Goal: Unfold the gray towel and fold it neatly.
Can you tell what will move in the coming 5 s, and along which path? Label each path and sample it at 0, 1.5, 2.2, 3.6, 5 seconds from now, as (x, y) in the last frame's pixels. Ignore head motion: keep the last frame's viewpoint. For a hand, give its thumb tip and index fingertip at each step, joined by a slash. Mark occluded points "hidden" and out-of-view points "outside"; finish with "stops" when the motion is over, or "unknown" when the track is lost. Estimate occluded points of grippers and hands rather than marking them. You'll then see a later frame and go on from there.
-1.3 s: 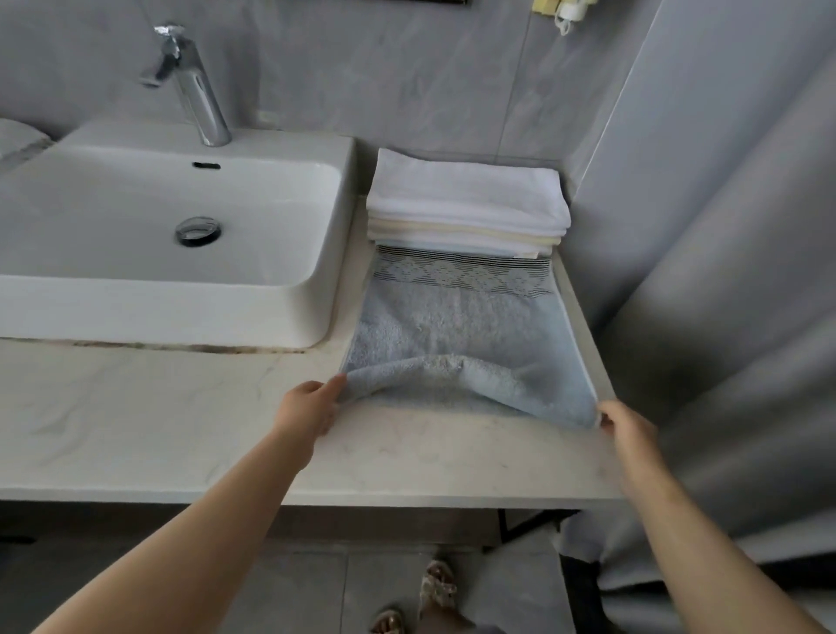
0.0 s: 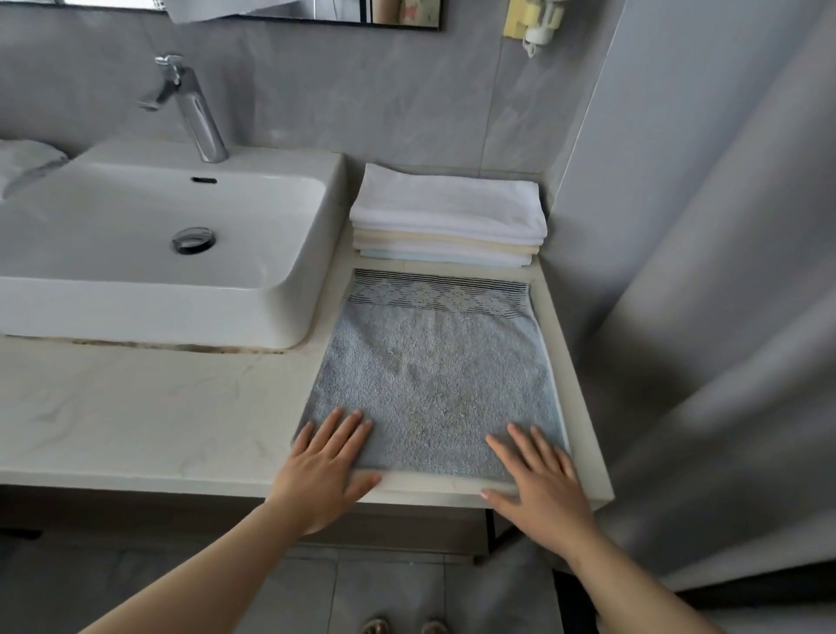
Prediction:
gray towel: (438, 373) (433, 362) (443, 335) stops
left hand: (375, 465)/(355, 446) (329, 322)/(330, 329) (353, 270)/(355, 281) (423, 294)/(409, 278) (383, 314)/(364, 325)
right hand: (479, 495)/(487, 438) (560, 363)/(563, 385) (549, 297)/(549, 318) (473, 307)/(483, 297) (512, 327)/(529, 338)

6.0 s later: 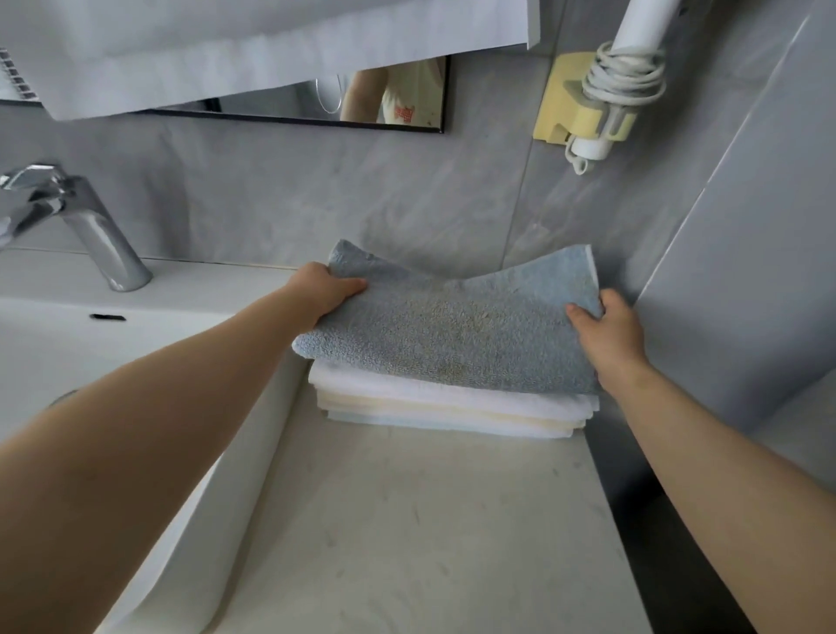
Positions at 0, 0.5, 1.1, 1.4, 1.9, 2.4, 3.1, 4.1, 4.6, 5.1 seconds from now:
gray towel: (455, 327) (453, 339) (457, 335) (456, 334) (454, 334) (455, 337) (466, 348) (466, 348) (462, 340) (460, 343)
left hand: (370, 278)/(340, 285) (361, 313)/(342, 287) (357, 315)/(368, 282) (356, 323)/(349, 291) (420, 341)/(423, 313) (414, 359)/(407, 330) (360, 406)/(355, 348) (377, 367)/(375, 333) (337, 348)/(331, 337) (319, 351)/(324, 356)
right hand: (570, 301)/(574, 303) (560, 326)/(560, 331) (565, 326)/(552, 306) (554, 343)/(570, 315) (481, 349)/(484, 340) (496, 368)/(508, 348) (431, 408)/(449, 364) (499, 392)/(510, 367) (574, 380)/(589, 374) (576, 380)/(576, 386)

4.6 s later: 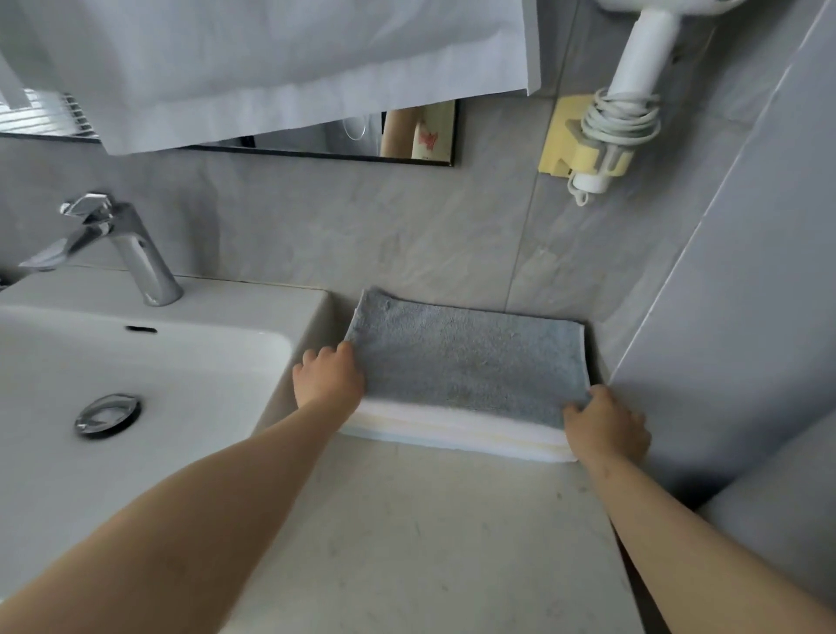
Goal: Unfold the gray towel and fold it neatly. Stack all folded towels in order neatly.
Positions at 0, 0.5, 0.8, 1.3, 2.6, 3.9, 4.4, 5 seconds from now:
gray towel: (468, 361) (465, 364) (461, 389) (464, 387) outside outside outside outside
left hand: (348, 364)/(344, 354) (331, 367)/(335, 371) (338, 398)/(328, 394) (364, 347)/(370, 311) outside outside outside outside
right hand: (578, 404)/(594, 398) (580, 404)/(580, 409) (576, 421)/(580, 421) (565, 377)/(568, 383) (57, 351)/(82, 339) outside outside outside

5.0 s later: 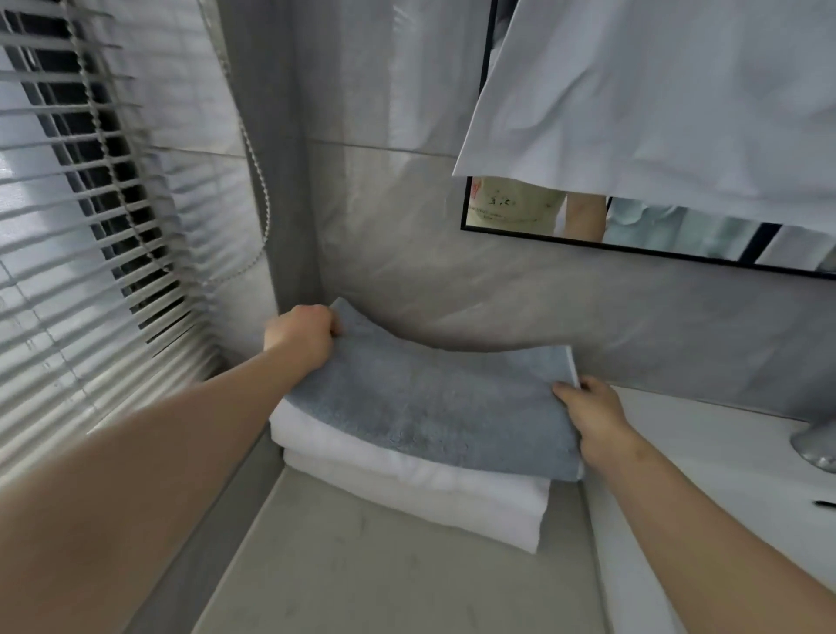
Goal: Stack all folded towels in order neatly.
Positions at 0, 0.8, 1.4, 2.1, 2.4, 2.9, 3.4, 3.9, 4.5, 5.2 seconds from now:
gray towel: (438, 404) (437, 405) (438, 407) (439, 401) (438, 403) (441, 405) (436, 405) (409, 386) (409, 386) hidden
left hand: (313, 324)/(337, 327) (313, 342)/(321, 338) (331, 363)/(332, 338) (319, 386)/(293, 396) (312, 386)/(291, 394) (345, 354)/(358, 328) (364, 362)/(356, 342) (493, 454)/(487, 413) outside outside
right hand: (550, 380)/(549, 381) (543, 389)/(548, 390) (537, 421)/(531, 434) (546, 431)/(546, 455) (551, 433)/(563, 449) (535, 413)/(550, 382) (503, 403)/(513, 383) (575, 481)/(579, 441) outside outside

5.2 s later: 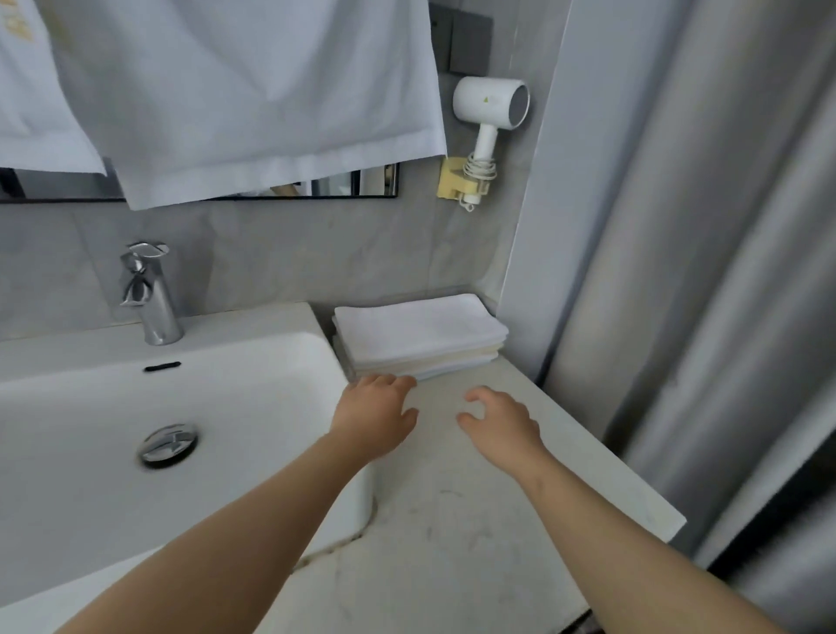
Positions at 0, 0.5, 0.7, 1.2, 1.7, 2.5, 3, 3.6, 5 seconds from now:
thin white folded towel: (418, 327) (418, 327) (418, 327) (418, 327) (415, 343) (417, 342) (417, 337) (415, 338) (271, 374)
left hand: (417, 401)/(415, 370) (413, 347)/(406, 338) (398, 343)/(391, 333) (378, 342)/(357, 332) (367, 344)/(336, 339) (360, 353)/(344, 365) (359, 344)/(348, 349) (365, 329)/(354, 339) (129, 362)/(120, 329)
right hand: (460, 408)/(462, 391) (477, 364)/(477, 357) (471, 351)/(469, 346) (476, 330)/(472, 327) (478, 329)/(485, 324) (479, 331)/(493, 329) (491, 331)/(497, 331) (479, 319)/(484, 319) (345, 291)/(365, 291)

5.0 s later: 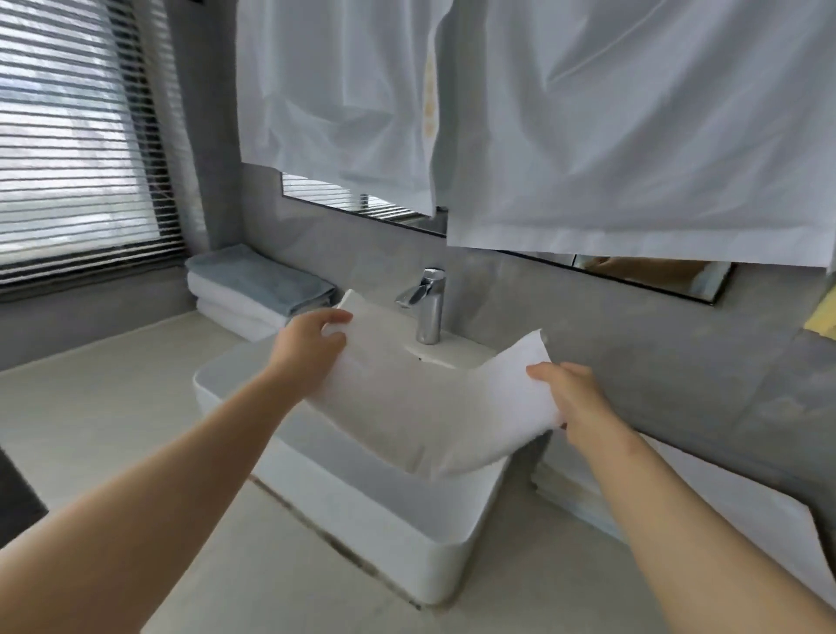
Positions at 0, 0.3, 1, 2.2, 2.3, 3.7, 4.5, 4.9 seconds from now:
thin white folded towel: (431, 403) (214, 399) (14, 352) (212, 253) (222, 254) (253, 270) (211, 246) (198, 243)
left hand: (337, 333)/(351, 312) (103, 322)/(126, 303) outside (187, 232)/(196, 226) (199, 234)/(209, 228) (218, 250)/(232, 251) (222, 243)/(240, 236) (246, 263)/(266, 256)
right hand: (525, 370)/(538, 380) (325, 357)/(324, 362) (140, 322)/(135, 320) (281, 256)/(283, 259) (291, 257)/(296, 261) (316, 288)/(326, 296) (265, 268)/(290, 258) (272, 286)/(296, 274)

